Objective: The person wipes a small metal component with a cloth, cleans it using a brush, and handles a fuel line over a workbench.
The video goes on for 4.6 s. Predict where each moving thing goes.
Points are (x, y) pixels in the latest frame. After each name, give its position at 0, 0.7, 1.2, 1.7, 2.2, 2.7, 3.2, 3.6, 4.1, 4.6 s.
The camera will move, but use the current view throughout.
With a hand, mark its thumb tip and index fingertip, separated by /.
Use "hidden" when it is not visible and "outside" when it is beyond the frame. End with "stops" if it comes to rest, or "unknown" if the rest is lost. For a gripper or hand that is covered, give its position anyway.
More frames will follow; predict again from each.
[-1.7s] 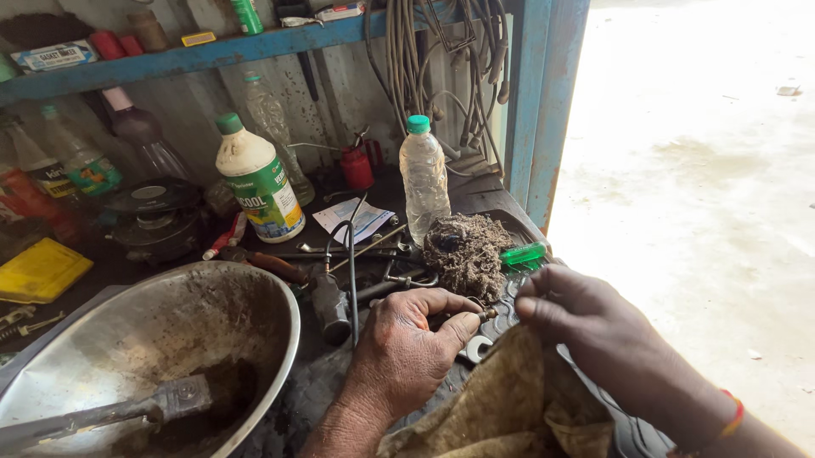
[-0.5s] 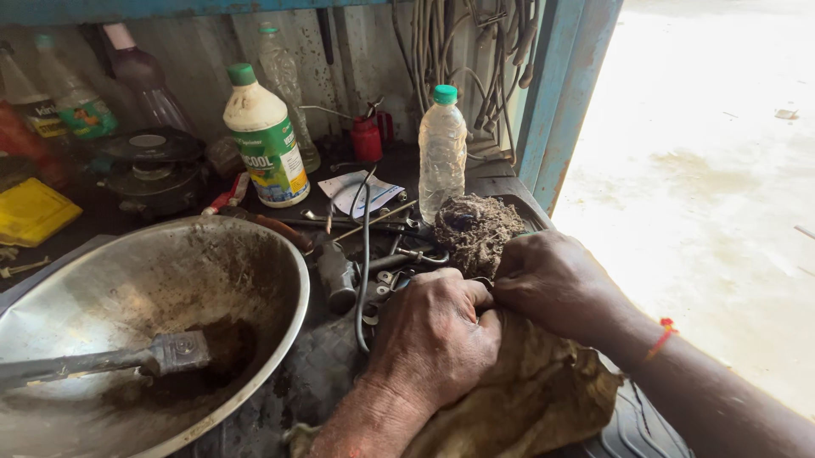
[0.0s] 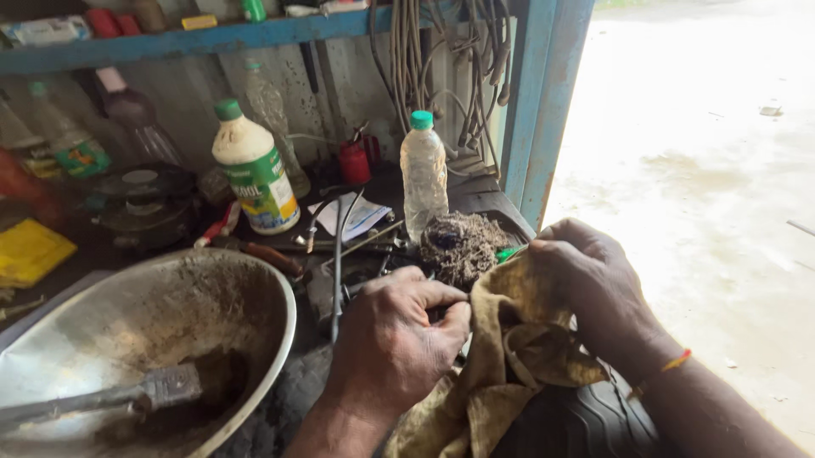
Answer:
dirty tan cloth: (503, 356) (483, 386) (481, 394) (490, 391) (479, 397) (480, 401) (481, 402) (481, 402) (495, 406) (509, 399)
black fuel line with metal end fittings: (337, 286) (332, 285) (336, 287) (326, 280) (332, 293) (334, 292) (336, 298) (336, 294) (339, 268) (352, 209)
left hand: (463, 304)/(463, 299) (453, 312)/(446, 312) (460, 318)/(455, 311) (456, 312)/(449, 303) (453, 320)/(449, 317) (453, 320)/(449, 316) (460, 323)/(458, 319) (463, 324)/(458, 321) (478, 329)/(468, 327) (488, 324)/(491, 306)
right hand: (543, 246)/(536, 252) (484, 323)/(473, 309) (482, 321)/(486, 317) (494, 302)/(474, 297) (479, 340)/(465, 324) (475, 339)/(471, 321) (481, 337)/(480, 323) (488, 338)/(484, 319) (497, 315)/(494, 310) (487, 294)/(471, 280)

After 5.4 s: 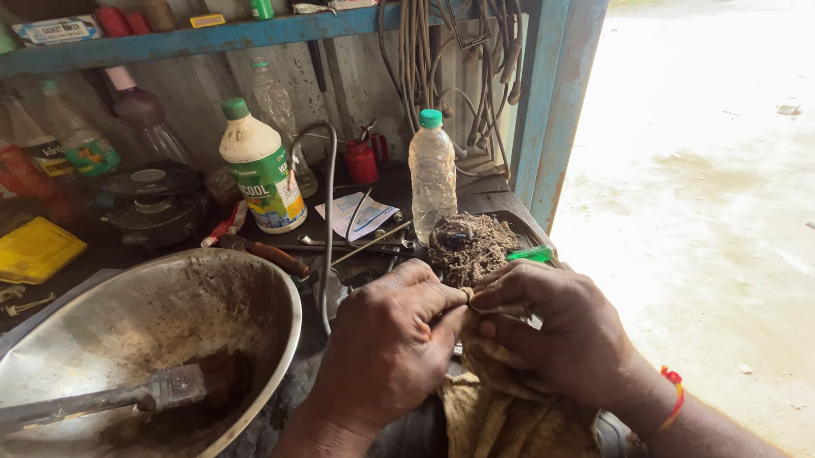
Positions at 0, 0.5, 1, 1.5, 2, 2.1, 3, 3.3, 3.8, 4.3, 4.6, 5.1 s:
dirty tan cloth: (507, 407) (512, 399) (515, 369) (495, 397) (437, 429) (427, 457) (441, 422) stops
black fuel line with metal end fittings: (327, 248) (342, 251) (349, 254) (338, 245) (345, 247) (346, 240) (334, 251) (333, 252) (339, 251) (337, 260) stops
flat metal scraper blade: hidden hidden hidden hidden (553, 418) hidden hidden hidden (523, 282) (482, 293) (478, 302) (474, 304)
left hand: (467, 315)/(465, 301) (480, 322)/(472, 312) (451, 298)/(454, 289) (431, 280)/(434, 265) (428, 277)/(427, 259) (431, 274)/(430, 258) (436, 283)/(435, 274) (434, 287)/(433, 281) (446, 291)/(447, 283) (451, 289)/(447, 283) stops
right hand: (490, 326)/(480, 309) (493, 291)/(486, 297) (516, 278)/(499, 268) (482, 354)/(467, 311) (448, 456)/(408, 421) outside/(424, 431) (529, 412)/(538, 400) (536, 410)/(543, 406) (550, 309)/(536, 291) (480, 306)/(492, 290) (479, 314)/(486, 303) (484, 319)/(484, 304)

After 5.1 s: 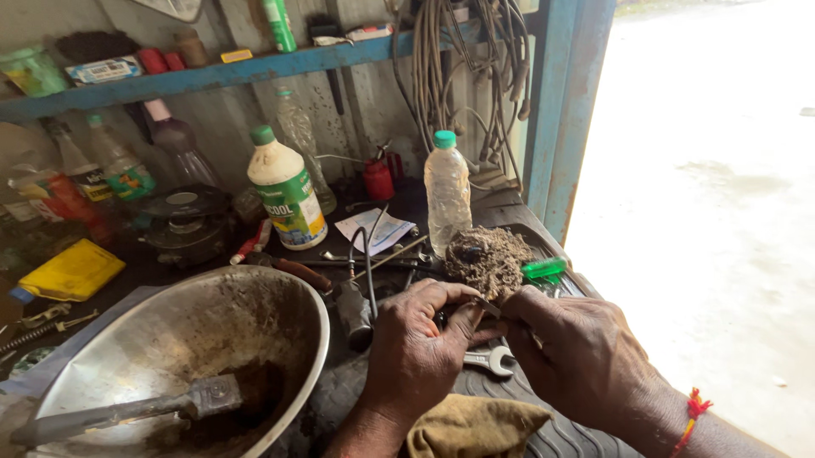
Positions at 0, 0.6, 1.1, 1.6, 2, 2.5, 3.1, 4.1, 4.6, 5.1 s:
black fuel line with metal end fittings: (371, 280) (379, 280) (383, 279) (384, 275) (388, 275) stops
flat metal scraper blade: (499, 314) (508, 306) (504, 313) (503, 306) (509, 308) (504, 312) (504, 311) (519, 307) (507, 310) (499, 303)
left hand: (478, 303)/(476, 297) (481, 305)/(476, 299) (485, 307)/(483, 300) (488, 312)/(485, 306) (488, 307)/(483, 299) (487, 311)/(493, 304) (495, 318)/(492, 308) (484, 313)/(482, 304) (495, 322)/(490, 309) (495, 324)/(490, 312)
right hand: (510, 329)/(509, 314) (520, 318)/(522, 314) (517, 327)/(515, 317) (515, 318)/(520, 315) (518, 315)/(524, 311) (515, 316)/(521, 314) (517, 326)/(515, 320) (524, 311)/(530, 301) (514, 305)/(505, 321) (517, 305)/(510, 317)

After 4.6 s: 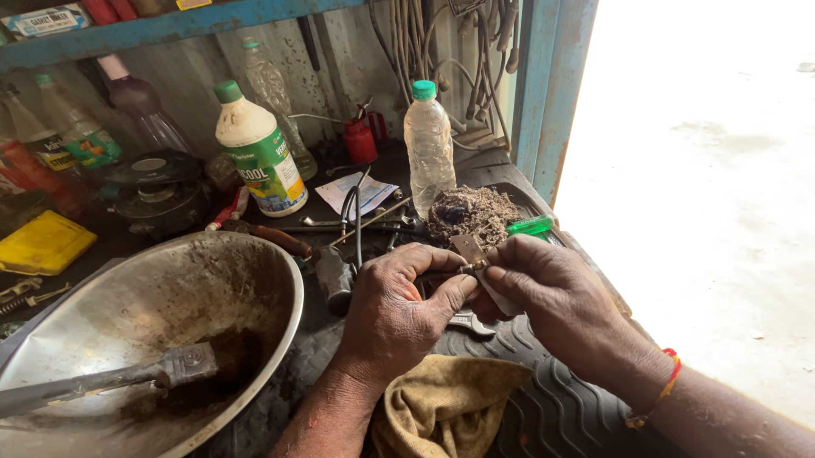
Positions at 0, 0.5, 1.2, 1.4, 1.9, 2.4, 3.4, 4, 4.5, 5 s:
black fuel line with metal end fittings: (358, 239) (360, 244) (357, 245) (358, 238) (358, 239) (364, 236) (376, 243) (375, 249) (374, 248) (359, 263)
flat metal scraper blade: (484, 271) (477, 266) (476, 266) (477, 264) (478, 263) (475, 275) (481, 289) (484, 290) (479, 300) (517, 249)
left hand: (471, 283)/(466, 271) (471, 285)/(466, 273) (469, 285)/(465, 275) (467, 282)/(465, 273) (469, 292)/(464, 281) (470, 301)/(465, 283) (473, 320)/(468, 301) (473, 323)/(470, 303) (472, 325)/(469, 303) (474, 304)/(471, 291)
right hand: (491, 265)/(482, 283) (495, 266)/(488, 278) (497, 268)/(490, 284) (491, 272)/(482, 286) (494, 273)/(488, 282) (487, 280)/(481, 286) (490, 289)/(481, 287) (492, 289)/(485, 286) (496, 296)/(489, 293) (527, 260)/(526, 231)

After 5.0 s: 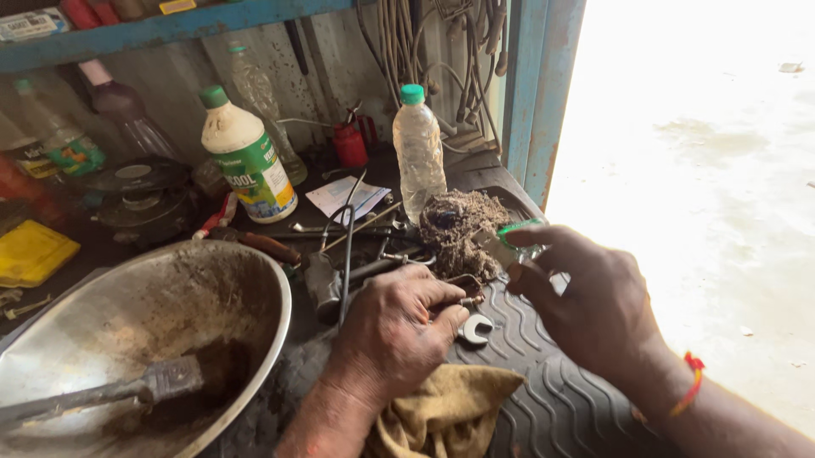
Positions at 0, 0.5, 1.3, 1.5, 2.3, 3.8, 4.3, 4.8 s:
flat metal scraper blade: (507, 254) (516, 310) (518, 322) (520, 345) (528, 327) (505, 226) (520, 242) (506, 252)
right hand: (516, 266)/(516, 237) (521, 314)/(525, 311) (516, 321)/(525, 326) (513, 343)/(525, 349) (519, 321)/(526, 327) (501, 235)/(512, 224) (510, 247)/(516, 245) (499, 257)/(507, 257)

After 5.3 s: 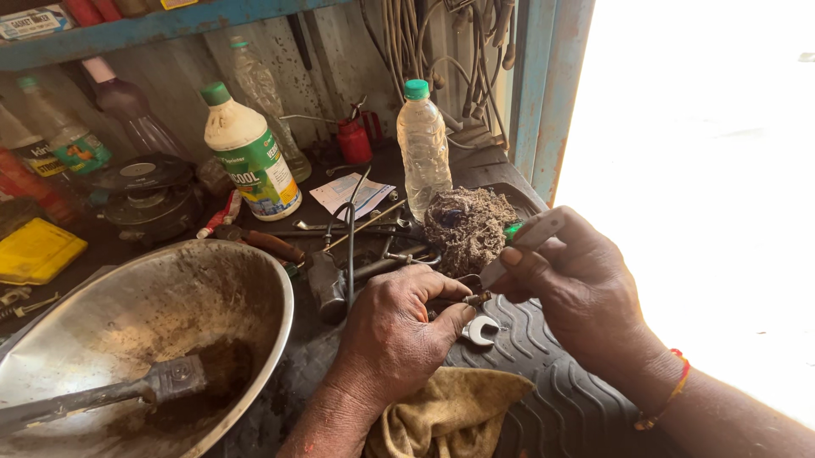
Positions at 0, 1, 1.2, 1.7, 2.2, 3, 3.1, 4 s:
flat metal scraper blade: (522, 248) (507, 261) (509, 261) (512, 255) (515, 253) (543, 232) (544, 231) (511, 268)
left hand: (474, 309)/(465, 296) (475, 310)/(466, 301) (471, 313)/(466, 301) (473, 313)/(466, 303) (473, 313)/(464, 303) (479, 312)/(474, 302) (475, 305)/(468, 290) (448, 282)/(444, 275)
right hand: (511, 250)/(518, 249) (500, 266)/(508, 265) (501, 272)/(510, 268) (506, 258)/(509, 249) (509, 253)/(513, 253) (537, 229)/(536, 231) (537, 228)/(536, 230) (507, 266)/(504, 256)

